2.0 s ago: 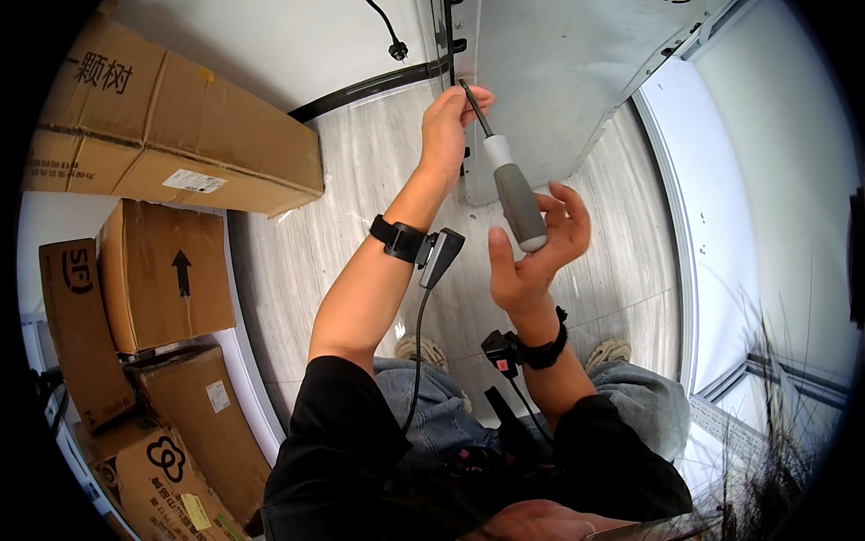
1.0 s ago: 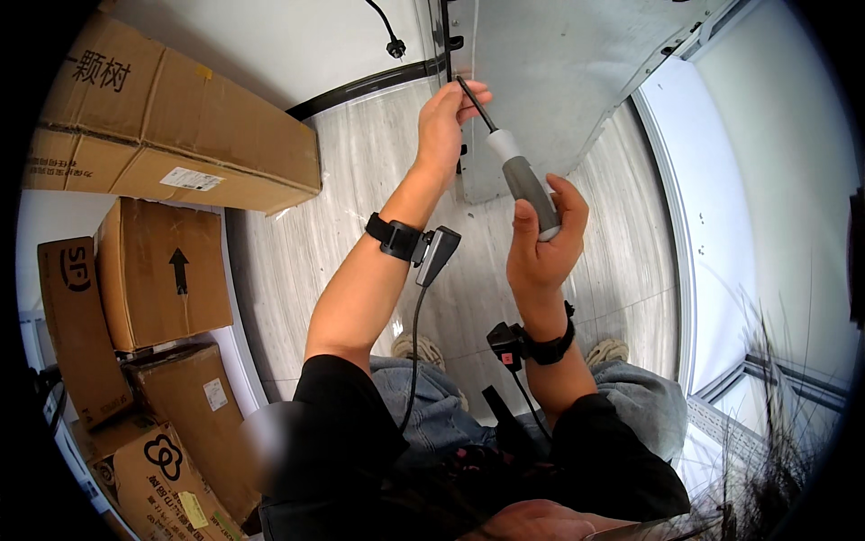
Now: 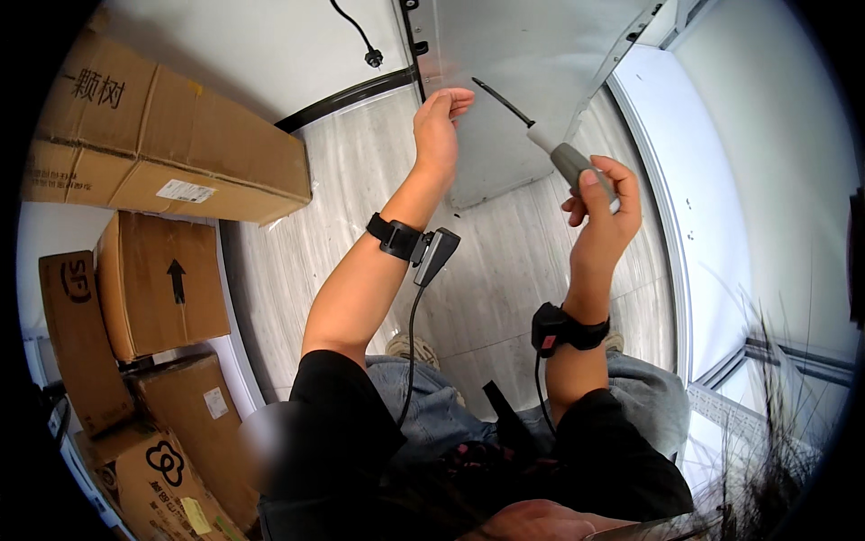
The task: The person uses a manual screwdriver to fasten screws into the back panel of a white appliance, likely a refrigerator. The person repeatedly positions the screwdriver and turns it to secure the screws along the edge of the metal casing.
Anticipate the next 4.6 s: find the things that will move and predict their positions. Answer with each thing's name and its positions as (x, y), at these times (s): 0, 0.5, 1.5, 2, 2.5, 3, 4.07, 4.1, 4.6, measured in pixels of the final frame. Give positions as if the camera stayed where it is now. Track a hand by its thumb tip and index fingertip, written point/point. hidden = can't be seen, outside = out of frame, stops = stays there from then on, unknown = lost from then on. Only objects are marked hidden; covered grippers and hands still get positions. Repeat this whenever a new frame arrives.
gray and white screwdriver: (554, 149) (680, 221) (712, 250) (713, 249) (651, 206) (567, 214) (515, 238) (515, 239) (506, 231)
small metal screw: hidden hidden hidden hidden (605, 147) (499, 162) (468, 168) (470, 169) (458, 165)
left hand: (444, 94)/(468, 95) (620, 170)/(623, 177) (673, 231)/(674, 229) (668, 224)/(668, 222) (602, 147)/(605, 148) (489, 155)/(496, 148) (461, 159)/(472, 160) (463, 161)/(474, 162) (453, 163)/(466, 160)
right hand: (586, 173)/(592, 164) (692, 244)/(693, 241) (716, 265)/(715, 266) (718, 265)/(716, 266) (662, 228)/(657, 214) (578, 228)/(574, 219) (530, 245)/(519, 246) (530, 248)/(519, 249) (511, 247)/(526, 235)

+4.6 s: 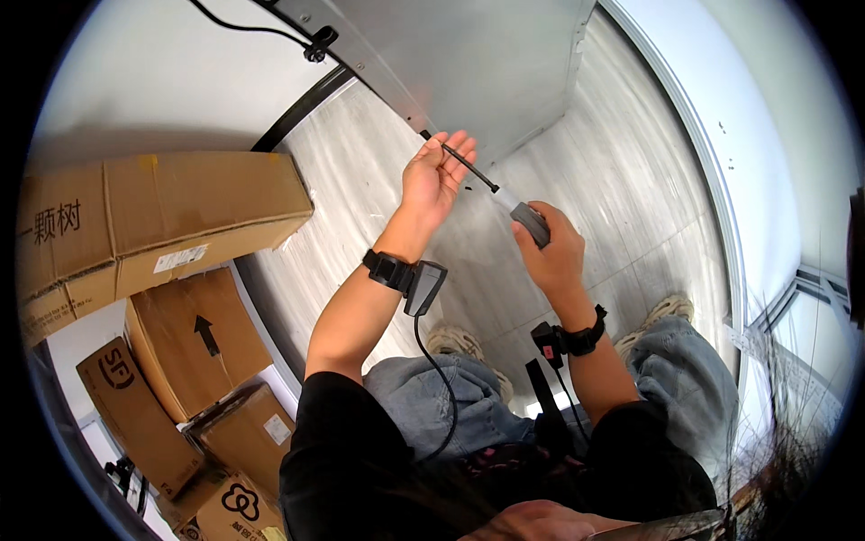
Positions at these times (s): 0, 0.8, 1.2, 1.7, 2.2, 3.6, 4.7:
gray and white screwdriver: (511, 206) (476, 207) (468, 199) (467, 193) (463, 192) stops
small metal screw: (439, 142) (422, 125) (421, 121) (412, 110) stops
left hand: (433, 142)/(447, 134) (416, 128)/(431, 122) (414, 119)/(425, 113) (409, 113)/(425, 110) stops
right hand: (520, 224)/(535, 205) (483, 239)/(494, 219) (472, 233)/(484, 212) (473, 231)/(486, 204) (465, 230)/(482, 203) (463, 225)/(481, 213) (464, 226)/(485, 206)

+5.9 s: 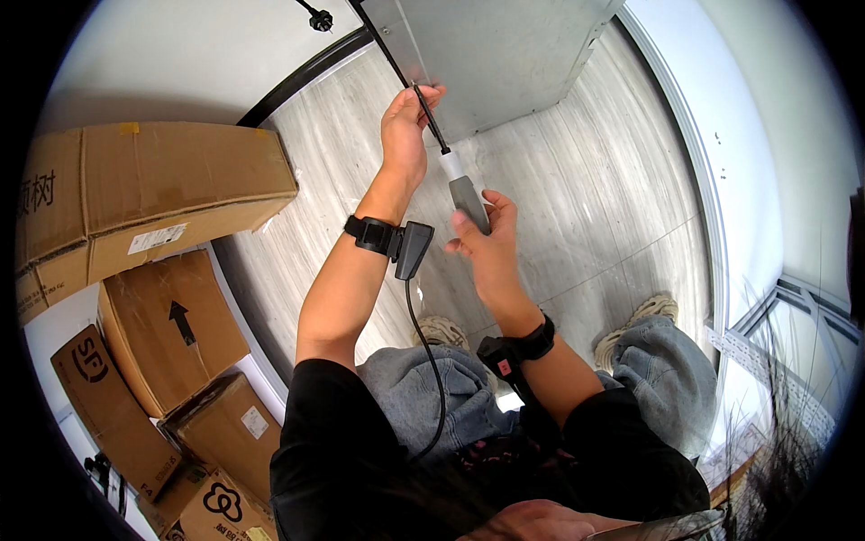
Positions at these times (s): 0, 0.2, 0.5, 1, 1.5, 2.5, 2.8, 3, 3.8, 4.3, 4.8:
gray and white screwdriver: (456, 174) (454, 172) (453, 175) (453, 173) (457, 171) (460, 168) (466, 164) (464, 164) (562, 165) (707, 180) (728, 191)
left hand: (408, 91)/(434, 91) (408, 91)/(434, 90) (407, 91)/(434, 90) (406, 89)/(433, 89) (408, 89)/(434, 88) (407, 90)/(434, 87) (407, 89)/(435, 87) (406, 90)/(434, 87) (485, 99)/(502, 105) (678, 151)/(675, 149) (700, 167)/(704, 161)
right hand: (475, 199)/(470, 202) (478, 201)/(466, 208) (459, 207)/(470, 203) (463, 206)/(465, 205) (472, 201)/(469, 199) (482, 193)/(469, 200) (499, 182)/(474, 193) (494, 181)/(467, 199) (572, 192)/(558, 189) (712, 198)/(705, 191) (730, 205)/(722, 201)

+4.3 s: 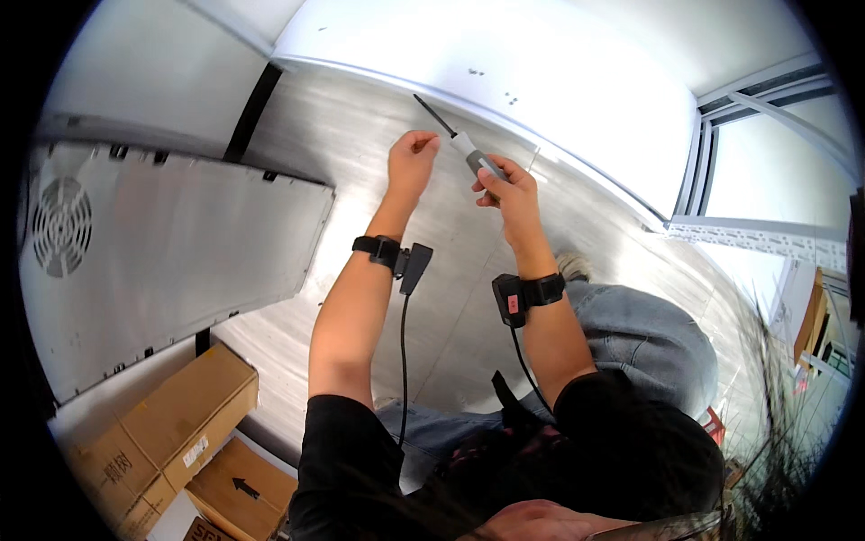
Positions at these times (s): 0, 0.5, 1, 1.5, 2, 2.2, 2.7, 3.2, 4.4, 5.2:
gray and white screwdriver: (469, 150) (534, 109) (459, 119) (355, 234) (356, 241) (356, 232) (370, 214) (377, 192) (351, 196) (352, 194)
small metal screw: hidden hidden hidden (290, 250) (297, 258) (298, 246) (317, 226) (319, 184) (300, 168) (300, 167)
left hand: (436, 140)/(435, 137) (498, 106)/(498, 96) (420, 115)/(424, 114) (286, 256)/(291, 247) (293, 262)/(298, 254) (292, 248)/(300, 242) (311, 227)/(318, 222) (314, 182)/(321, 182) (297, 169)/(303, 167) (297, 169)/(305, 166)
right hand: (485, 166)/(481, 158) (544, 124)/(539, 124) (476, 132)/(474, 124) (378, 237)/(369, 224) (380, 246)/(368, 229) (380, 235)/(367, 217) (394, 221)/(384, 200) (393, 203)/(399, 187) (364, 212)/(372, 201) (376, 199)/(386, 194)

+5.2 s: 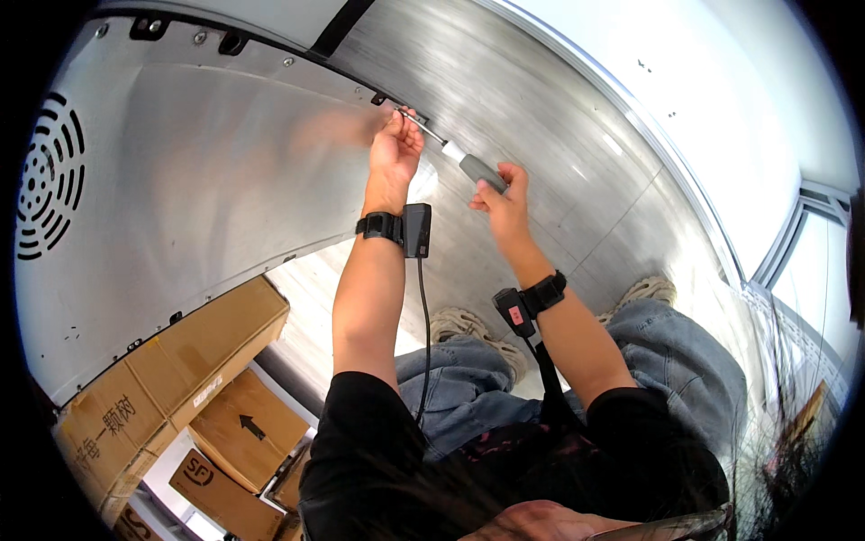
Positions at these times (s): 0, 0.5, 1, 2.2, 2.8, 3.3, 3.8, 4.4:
gray and white screwdriver: (459, 157) (459, 159) (459, 157) (455, 160) (454, 160) (453, 158) (450, 158) (511, 144)
right hand: (490, 172)/(497, 166) (490, 171)/(496, 167) (486, 176)/(497, 169) (483, 173)/(490, 169) (480, 174)/(482, 178) (480, 176)/(476, 191) (481, 173)/(477, 189) (530, 169)/(516, 173)

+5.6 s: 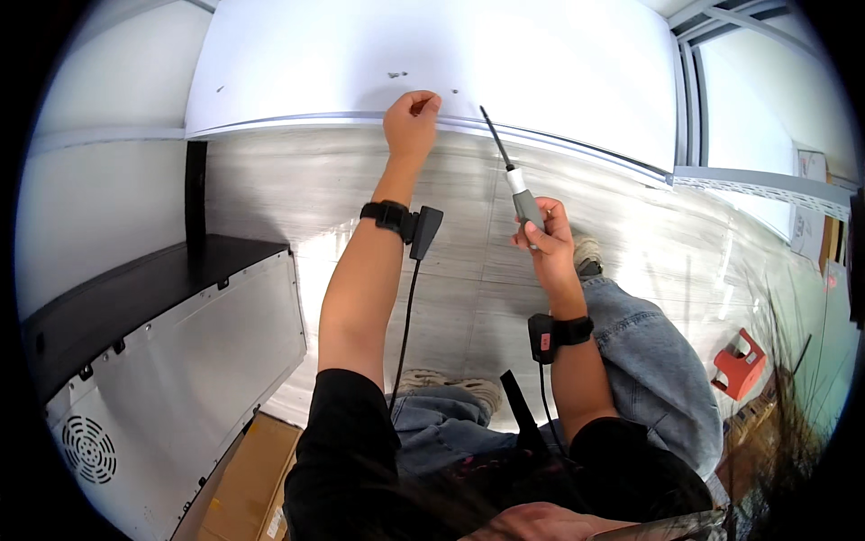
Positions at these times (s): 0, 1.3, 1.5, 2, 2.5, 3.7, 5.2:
gray and white screwdriver: (518, 187) (334, 331) (329, 339) (341, 372) (331, 380) (322, 390) (321, 393)
small metal screw: hidden (293, 359) (294, 365) (298, 377) (285, 361) (278, 367) (277, 365)
left hand: (432, 99)/(432, 100) (289, 363)/(290, 357) (292, 370)/(294, 364) (297, 380)/(296, 372) (282, 364)/(282, 357) (275, 368)/(279, 364) (277, 368)/(272, 357)
right hand: (525, 221)/(528, 204) (358, 327)/(341, 318) (351, 332)/(337, 325) (358, 374)/(351, 360) (348, 390)/(346, 374) (339, 402)/(335, 384) (332, 397)/(343, 397)

